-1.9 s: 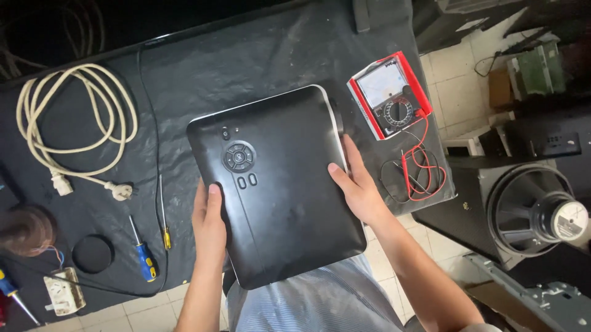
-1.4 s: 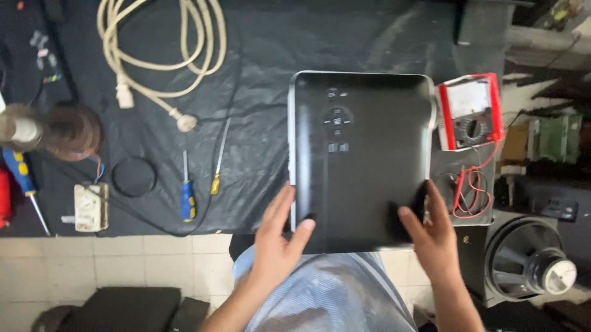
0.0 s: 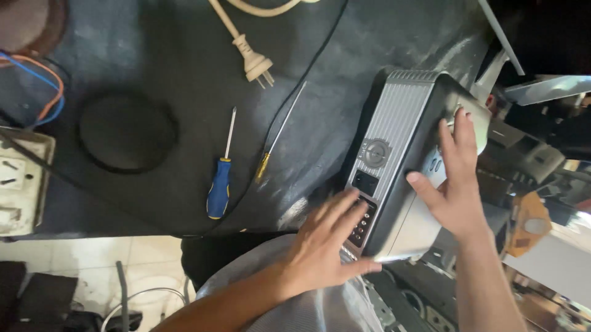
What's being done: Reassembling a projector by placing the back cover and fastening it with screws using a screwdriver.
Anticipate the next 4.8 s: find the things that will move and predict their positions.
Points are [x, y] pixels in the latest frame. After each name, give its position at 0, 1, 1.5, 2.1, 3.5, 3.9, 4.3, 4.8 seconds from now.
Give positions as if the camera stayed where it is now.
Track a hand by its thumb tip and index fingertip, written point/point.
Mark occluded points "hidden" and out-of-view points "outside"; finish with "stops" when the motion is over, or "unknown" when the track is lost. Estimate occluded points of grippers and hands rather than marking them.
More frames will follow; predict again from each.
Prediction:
black and silver projector: [416, 166] [361, 163] [343, 144] [353, 146] [429, 125] [396, 140] [367, 144] [366, 149]
left hand: [379, 267]/[365, 203] [379, 189]/[358, 157] [389, 155]/[340, 147] [381, 155]/[359, 147] [464, 191]/[562, 110] [417, 179]/[472, 151] [371, 188]/[403, 178] [357, 191]/[382, 187]
right hand: [412, 175]/[444, 124] [456, 189]/[449, 163] [467, 180]/[441, 159] [445, 170]/[428, 155] [487, 163]/[494, 149] [476, 176]/[481, 156] [406, 180]/[417, 161] [440, 168]/[410, 162]

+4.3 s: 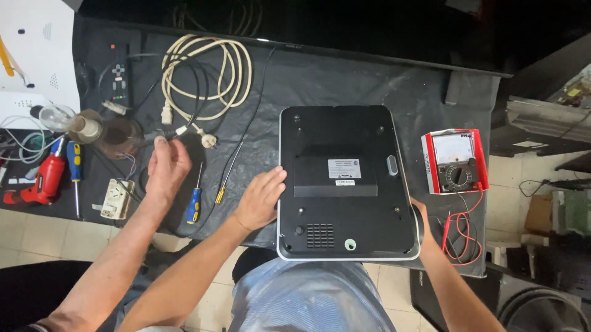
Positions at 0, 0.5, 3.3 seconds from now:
black and silver projector: [346, 183] [343, 188] [319, 184]
left hand: [294, 202]/[287, 182] [283, 205]/[293, 197] [224, 307]/[224, 311]
right hand: [386, 209]/[393, 189] [407, 188]/[395, 193] unknown

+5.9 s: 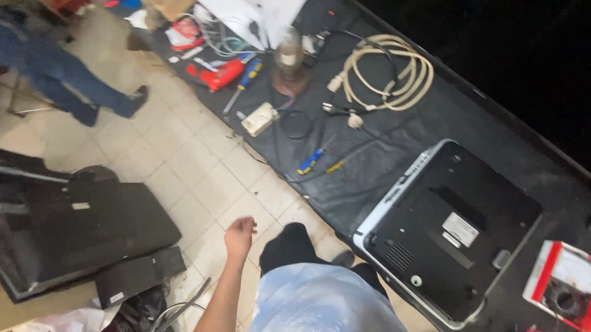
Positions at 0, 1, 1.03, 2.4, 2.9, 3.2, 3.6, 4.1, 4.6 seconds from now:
large blue and yellow screwdriver: [244, 82] [244, 82] [244, 82] [247, 82] [238, 79] [226, 76] [214, 81] [290, 107] [426, 158]
handful of small black screws: hidden hidden hidden [345, 69] hidden hidden hidden [426, 162] [432, 217]
left hand: [252, 220]/[253, 222] [305, 162]/[301, 151] [305, 161]/[301, 151] [248, 89]/[243, 81] [242, 84]/[236, 75] [228, 83]/[222, 77] [219, 88]/[213, 79] [288, 108]/[293, 92] [421, 167]/[410, 136]

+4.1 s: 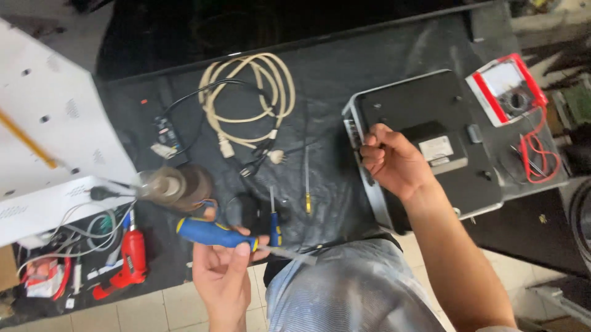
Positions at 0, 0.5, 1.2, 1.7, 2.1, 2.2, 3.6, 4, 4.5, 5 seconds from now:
large blue and yellow screwdriver: [242, 242] [494, 139] [543, 122] [549, 82] [439, 41] [437, 37] [401, 71] [420, 56] hidden hidden
handful of small black screws: [378, 145] [421, 168] [453, 162] [433, 154] [433, 143] [444, 129] hidden hidden hidden hidden
left hand: [243, 246]/[223, 222] [407, 179]/[375, 172] [442, 164]/[411, 167] [444, 141]/[425, 129] [401, 71]/[383, 52] [400, 68]/[386, 46] [381, 94]/[362, 79] [389, 79]/[383, 71] [362, 86]/[372, 87] [385, 81]/[368, 77]
right hand: [379, 135]/[376, 134] [418, 142]/[409, 149] [438, 139]/[432, 149] [431, 121]/[407, 140] [431, 120]/[404, 119] [441, 109]/[416, 104] [372, 97]/[384, 101] [371, 99]/[367, 89] [368, 98]/[368, 94] [369, 96]/[387, 94]

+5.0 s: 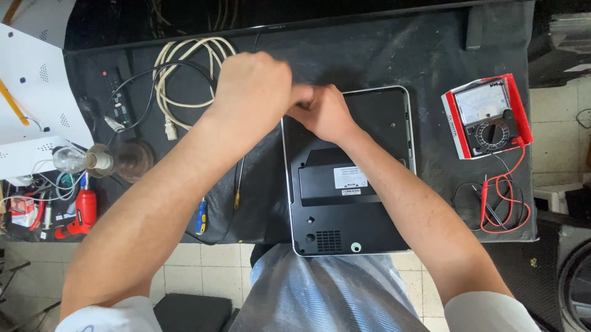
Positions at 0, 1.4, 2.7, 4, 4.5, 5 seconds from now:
left hand: [298, 95]/[274, 89] [296, 100]/[271, 92] [294, 93]/[271, 88] [292, 97]/[271, 100] [291, 95]/[270, 96] [287, 102]/[275, 96]

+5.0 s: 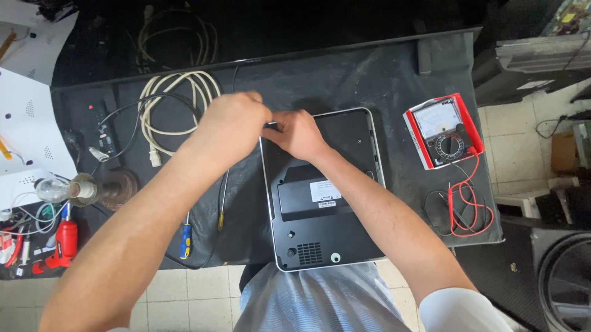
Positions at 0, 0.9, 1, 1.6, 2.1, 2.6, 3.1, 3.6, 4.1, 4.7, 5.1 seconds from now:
large blue and yellow screwdriver: hidden [266, 129] [266, 129] [262, 129] [259, 132] [261, 129] [258, 124] [257, 127] [282, 109] [396, 153] [377, 162]
handful of small black screws: hidden hidden [386, 137] [380, 212] [375, 271] [385, 248] hidden hidden hidden hidden hidden
left hand: [267, 124]/[256, 119] [264, 112]/[245, 120] [263, 116]/[248, 120] [264, 113]/[244, 113] [259, 121]/[249, 121] [263, 115]/[242, 114] [260, 125]/[241, 115] [254, 123]/[245, 120] [279, 121]/[270, 89] [380, 154]/[367, 140] [365, 170]/[352, 155]
right hand: [261, 130]/[279, 136] [365, 106]/[364, 97] [388, 126]/[384, 110] [386, 228]/[383, 199] [386, 249]/[372, 235] [388, 230]/[380, 215] [425, 193]/[417, 185] [430, 188]/[423, 177] [426, 168]/[420, 174] [414, 164]/[408, 168] [398, 162]/[397, 172]

